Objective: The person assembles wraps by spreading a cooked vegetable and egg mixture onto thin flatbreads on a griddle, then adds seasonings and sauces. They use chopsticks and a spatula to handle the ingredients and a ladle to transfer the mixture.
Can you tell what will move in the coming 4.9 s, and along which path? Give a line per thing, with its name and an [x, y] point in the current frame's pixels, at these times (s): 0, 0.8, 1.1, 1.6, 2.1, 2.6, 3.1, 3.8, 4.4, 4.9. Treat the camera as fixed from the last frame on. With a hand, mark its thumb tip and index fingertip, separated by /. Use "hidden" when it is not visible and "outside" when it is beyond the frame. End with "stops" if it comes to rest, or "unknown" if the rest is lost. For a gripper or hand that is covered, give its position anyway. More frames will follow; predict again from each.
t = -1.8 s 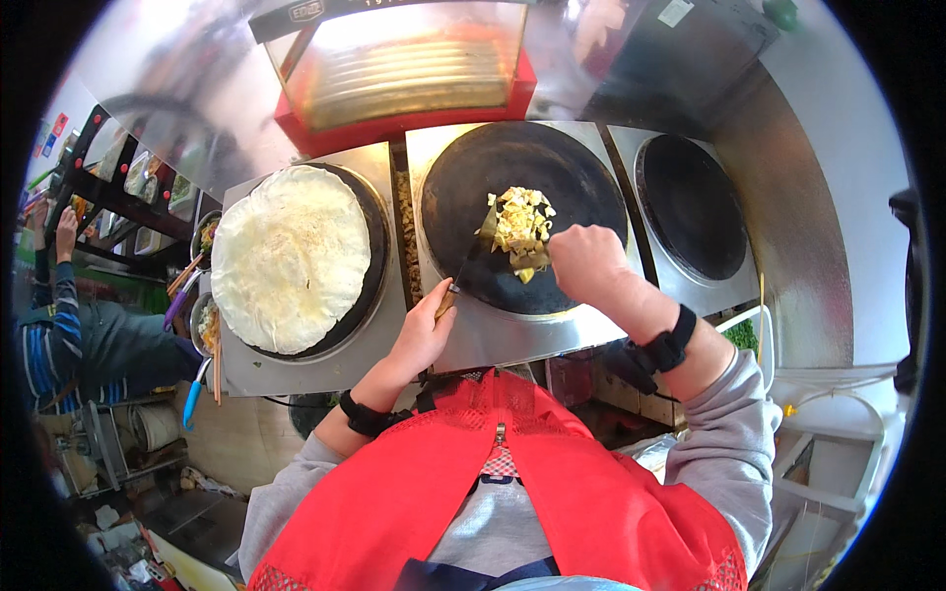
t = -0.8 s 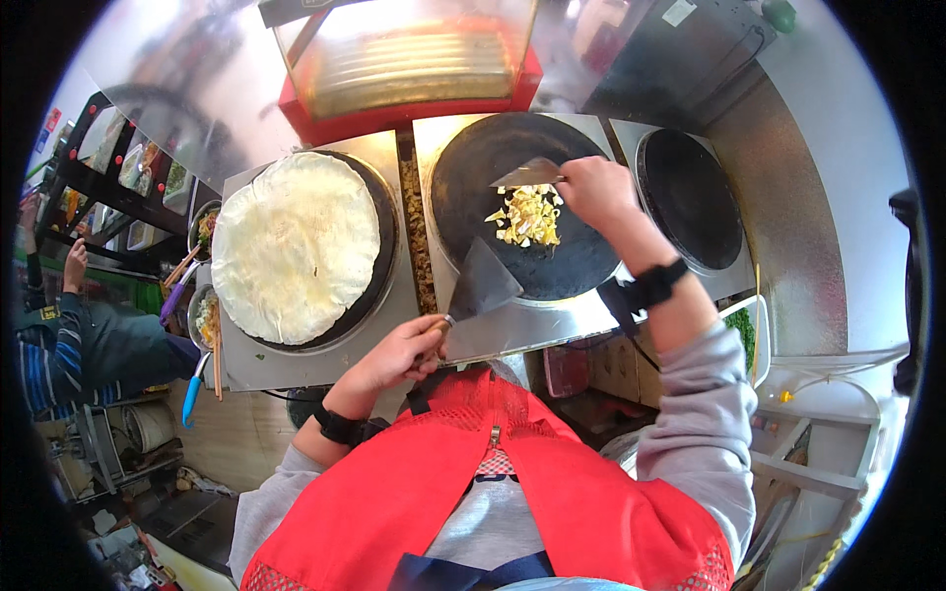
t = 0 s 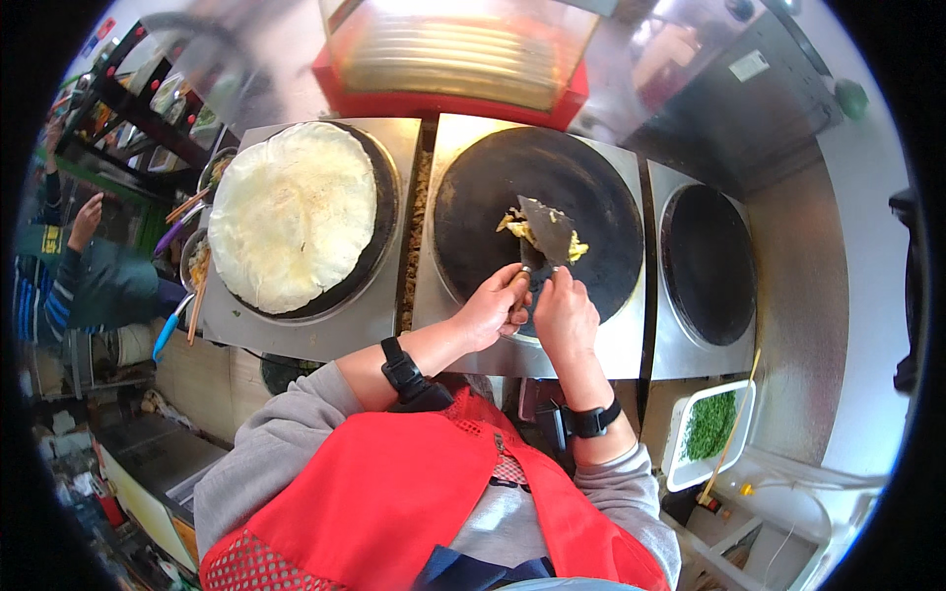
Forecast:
metal spatula with light wooden handle: [529, 257] [228, 173] [216, 188] [217, 191] [192, 187] [330, 202] [450, 274] [470, 220] [184, 190] [197, 190]
metal spatula with dark wooden handle: [550, 233] [232, 145] [226, 170] [224, 170] [209, 184] [578, 326] [589, 208] [523, 169] [206, 151] [219, 159]
chopped cooked egg: [532, 232] [209, 162] [207, 179] [208, 173] [219, 176] stops
left hand: [525, 277]/[531, 269] [239, 194]/[248, 181] [224, 188]/[226, 193] [225, 198]/[227, 205] [194, 204]/[198, 208] [285, 235]/[309, 235] [410, 304]/[424, 310] [455, 251]/[452, 268] [192, 211]/[193, 217] [203, 206]/[204, 215]
right hand: [549, 286]/[559, 277] [248, 177]/[251, 157] [226, 176]/[237, 172] [219, 159]/[230, 156] [223, 191]/[232, 183] [583, 366]/[599, 360] [624, 222]/[622, 207] [553, 143]/[550, 148] [205, 127]/[209, 130] [218, 138]/[223, 142]

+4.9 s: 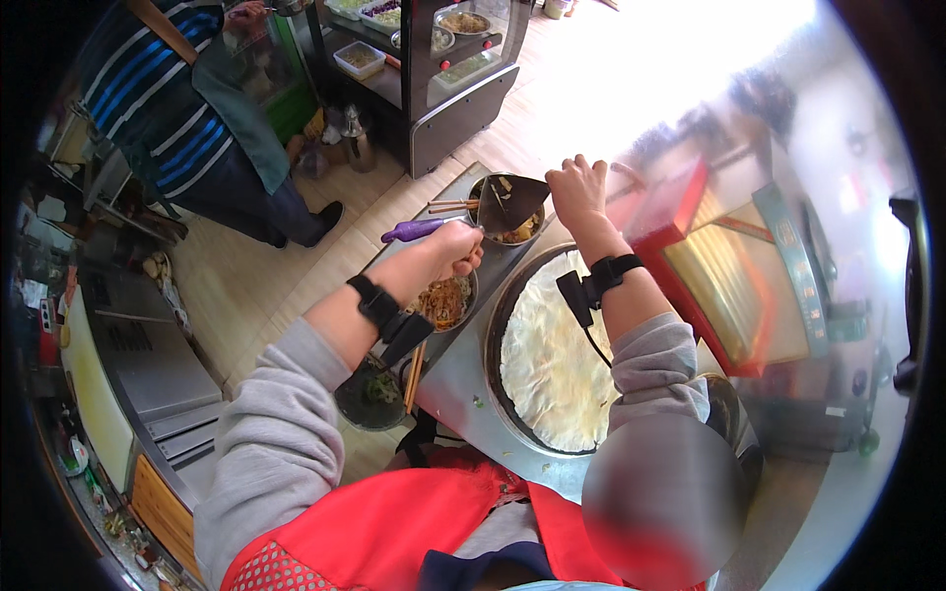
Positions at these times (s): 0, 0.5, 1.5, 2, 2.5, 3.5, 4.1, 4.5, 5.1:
metal spatula with light wooden handle: [494, 211] [486, 203] [612, 490] [593, 488] [593, 488] [593, 488] hidden hidden hidden
metal spatula with dark wooden handle: [525, 192] [534, 182] [630, 470] [613, 464] [622, 472] [622, 472] hidden hidden hidden
steel saucepan with purple handle: [508, 219] [508, 219] [508, 219] [508, 219] [507, 210] [688, 483] outside outside outside
pair of wooden chopsticks: [454, 205] [454, 205] [454, 205] [454, 205] [448, 197] [619, 494] outside outside outside
left hand: [484, 233]/[480, 245] [481, 227]/[477, 234] [569, 493]/[600, 481] [521, 491]/[543, 486] [430, 214]/[416, 187] [578, 523]/[593, 509] outside outside outside
right hand: [558, 184]/[554, 189] [563, 191]/[562, 191] [633, 503]/[641, 495] [622, 492]/[633, 482] [617, 499]/[612, 517] outside outside outside outside

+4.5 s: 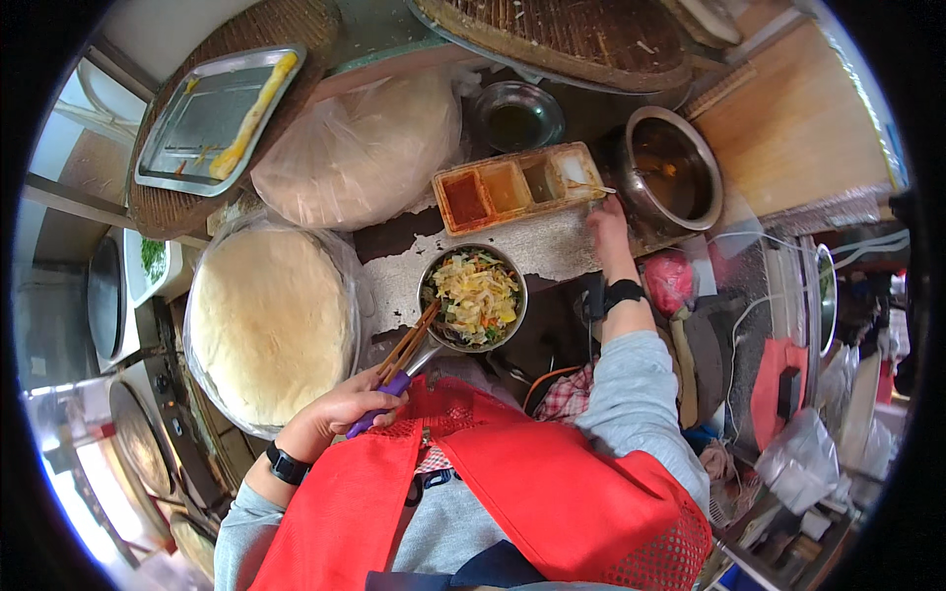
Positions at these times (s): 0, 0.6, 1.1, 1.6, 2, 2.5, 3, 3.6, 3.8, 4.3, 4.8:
steel saucepan with purple handle: [471, 298] [491, 284] [492, 282] [491, 282] [490, 284] [490, 282] [491, 282] [502, 280] [512, 279] stops
pair of wooden chopsticks: [408, 341] [438, 333] [442, 335] [440, 334] [440, 335] [439, 336] [440, 333] [448, 331] [459, 324] stops
small seasoning spoon: [590, 186] [584, 193] [513, 211] [526, 206] [529, 209] [526, 250] [534, 244] [541, 203] [544, 214] [546, 191] [525, 196]
left hand: [401, 404]/[410, 383] [441, 392]/[444, 369] [447, 394]/[447, 373] [445, 394]/[447, 375] [444, 395]/[446, 376] [445, 393]/[446, 376] [443, 394]/[446, 377] [448, 392]/[450, 374] stops
right hand: [592, 218]/[599, 194] [598, 203]/[600, 199] [521, 203]/[519, 203] [555, 200]/[552, 198] [560, 205]/[557, 204] [571, 244]/[568, 238] [571, 240]/[567, 234] [563, 202]/[561, 197] [562, 210]/[559, 207] [570, 200]/[571, 194] [547, 196]/[543, 192]

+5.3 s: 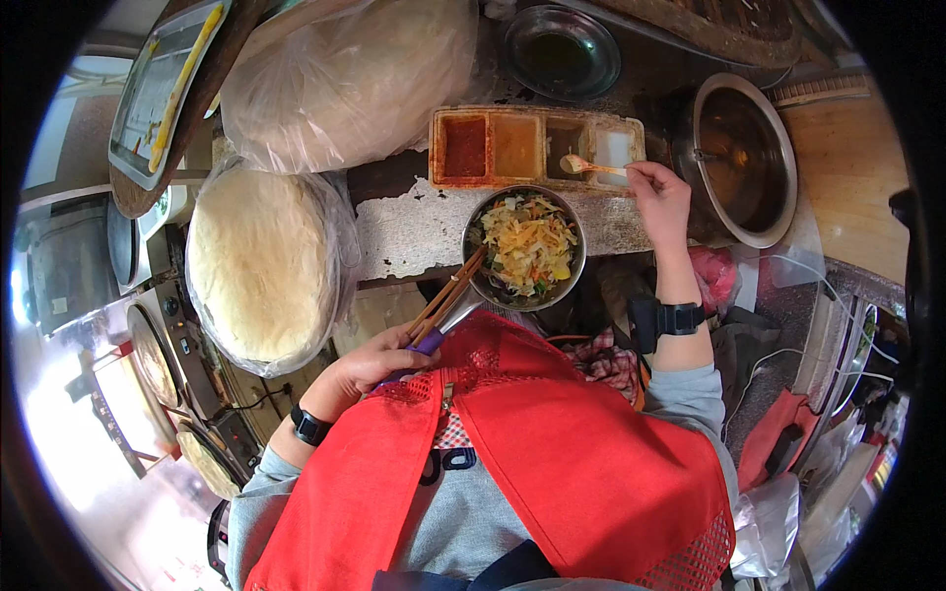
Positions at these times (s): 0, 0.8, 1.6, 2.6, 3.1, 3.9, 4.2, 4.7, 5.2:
steel saucepan with purple handle: [523, 247] [525, 247] [548, 249] [546, 248] [547, 248] [546, 248] [549, 247] [571, 251] [666, 245]
pair of wooden chopsticks: [446, 294] [446, 294] [466, 285] [463, 287] [463, 286] [463, 287] [465, 287] [488, 276] [591, 255]
small seasoning spoon: [594, 167] [588, 216] [644, 175] [611, 249] [640, 185] [636, 192] [623, 224] [635, 182] [635, 182]
long metal ladle: [711, 154] [711, 154] [711, 154] [711, 154] [711, 154] [711, 154] [711, 154] [695, 162] [749, 175]
left hand: [428, 365]/[439, 347] [432, 360]/[437, 340] [442, 354]/[449, 340] [444, 353]/[446, 345] [443, 353]/[447, 341] [443, 357]/[446, 344] [445, 355]/[448, 341] [458, 345]/[465, 325] [560, 321]/[571, 302]
right hand: [628, 171]/[626, 166] [631, 218]/[630, 212] [672, 199]/[667, 193] [642, 251]/[639, 241] [663, 216]/[664, 210] [666, 210]/[664, 205] [662, 240]/[660, 232] [684, 177]/[694, 158] [775, 177]/[766, 178]

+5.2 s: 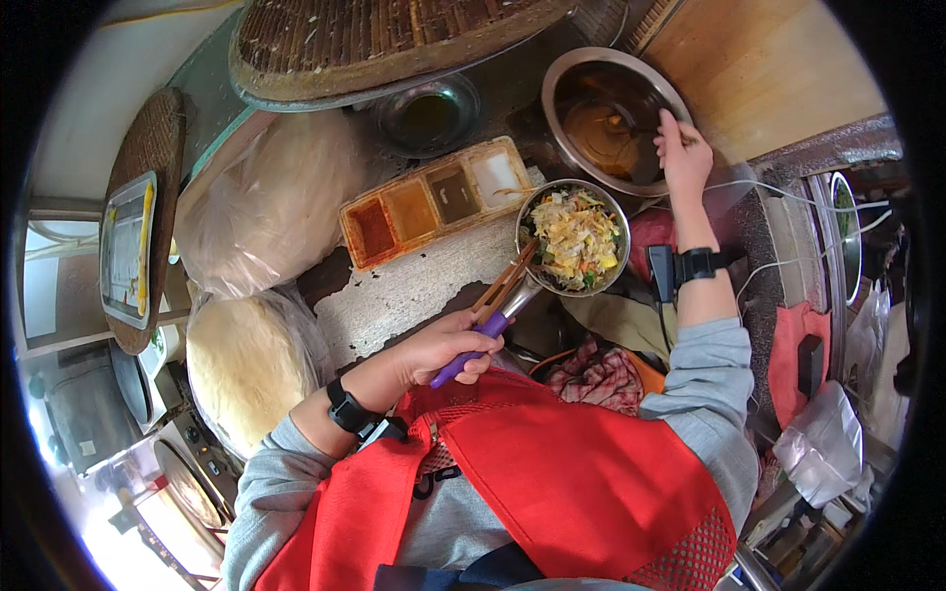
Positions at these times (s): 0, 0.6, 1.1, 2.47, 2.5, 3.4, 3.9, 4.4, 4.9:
steel saucepan with purple handle: [572, 238] [584, 229] [582, 230] [580, 226] [580, 226] [561, 246] [290, 374] [222, 419] [221, 428]
pair of wooden chopsticks: [506, 278] [517, 267] [517, 266] [515, 263] [515, 264] [496, 283] [285, 422] [250, 458] [224, 427]
long metal ladle: [643, 130] [666, 208] [664, 272] [688, 185] [691, 186] [698, 199] [640, 145] hidden hidden
left hand: [497, 346]/[507, 325] [513, 331]/[526, 311] [514, 326]/[526, 309] [511, 330]/[525, 310] [511, 330]/[525, 310] [495, 344]/[506, 323] [311, 464]/[325, 472] [280, 484]/[281, 476] [273, 481]/[275, 469]
right hand: [664, 117]/[659, 123] [757, 247]/[727, 245] [643, 398]/[663, 377] [737, 218]/[716, 214] [748, 228]/[724, 222] [767, 263]/[743, 248] [668, 138]/[664, 139] [280, 399]/[246, 394] [222, 426]/[224, 422]

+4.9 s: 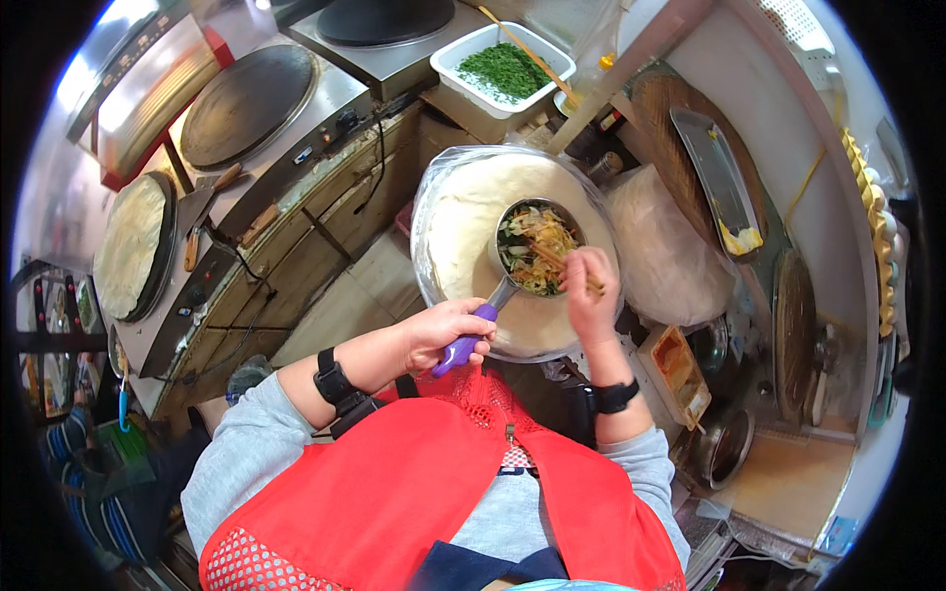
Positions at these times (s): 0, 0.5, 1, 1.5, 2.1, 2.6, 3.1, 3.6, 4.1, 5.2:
steel saucepan with purple handle: [537, 247] [553, 237] [544, 207] [539, 216] [542, 219] [535, 238] [504, 232] [513, 221] [517, 213] [519, 224]
pair of wooden chopsticks: [562, 266] [602, 260] [586, 246] [593, 258] [592, 250] [571, 235] [570, 188] [587, 233] [595, 257] [559, 241]
left hand: [488, 328]/[492, 320] [504, 311]/[514, 278] [481, 298]/[491, 258] [486, 300]/[498, 258] [480, 311]/[487, 266] [506, 306]/[514, 267] [486, 302]/[490, 263] [497, 301]/[484, 255] [491, 304]/[496, 260] [491, 287]/[494, 266]
right hand: [573, 270]/[573, 270] [602, 254]/[594, 260] [595, 245]/[589, 255] [595, 254]/[589, 262] [596, 258]/[593, 267] [570, 223]/[568, 227] [583, 170]/[585, 181] [614, 207]/[616, 223] [616, 238]/[606, 246] [581, 215]/[578, 226]

